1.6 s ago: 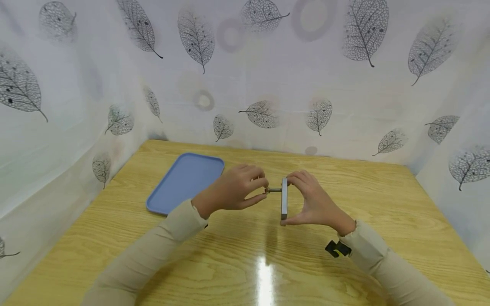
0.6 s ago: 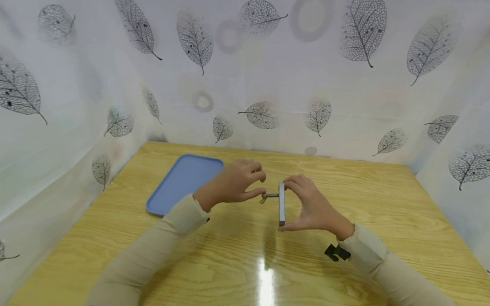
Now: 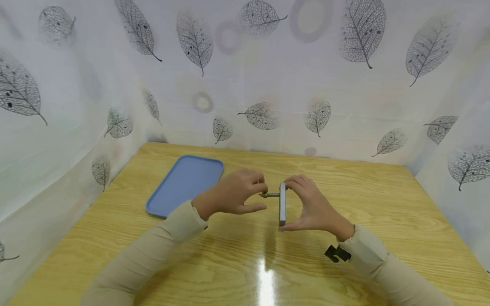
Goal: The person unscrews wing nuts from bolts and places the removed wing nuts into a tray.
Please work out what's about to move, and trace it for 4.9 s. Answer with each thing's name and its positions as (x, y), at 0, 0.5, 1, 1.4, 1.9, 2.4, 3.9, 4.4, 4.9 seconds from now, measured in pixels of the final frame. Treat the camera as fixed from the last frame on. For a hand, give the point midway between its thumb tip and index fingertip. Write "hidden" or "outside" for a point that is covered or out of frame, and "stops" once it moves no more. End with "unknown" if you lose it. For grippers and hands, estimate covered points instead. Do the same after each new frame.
left hand: (265, 201) (264, 190) (264, 197) (263, 190) (264, 191) (263, 190) (266, 194) stops

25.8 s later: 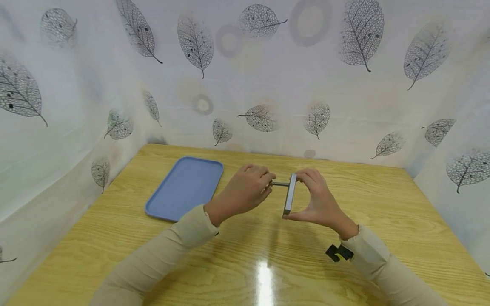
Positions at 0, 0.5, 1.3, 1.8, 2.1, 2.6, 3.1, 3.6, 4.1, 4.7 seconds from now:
small metal wing nut: (270, 184) (270, 187) (253, 185) (225, 174) (211, 172) (196, 170) (189, 173) hidden hidden hidden
left hand: (272, 184) (271, 187) (251, 184) (223, 180) (211, 177) (196, 172) (188, 175) (186, 176) (185, 176) (209, 161)

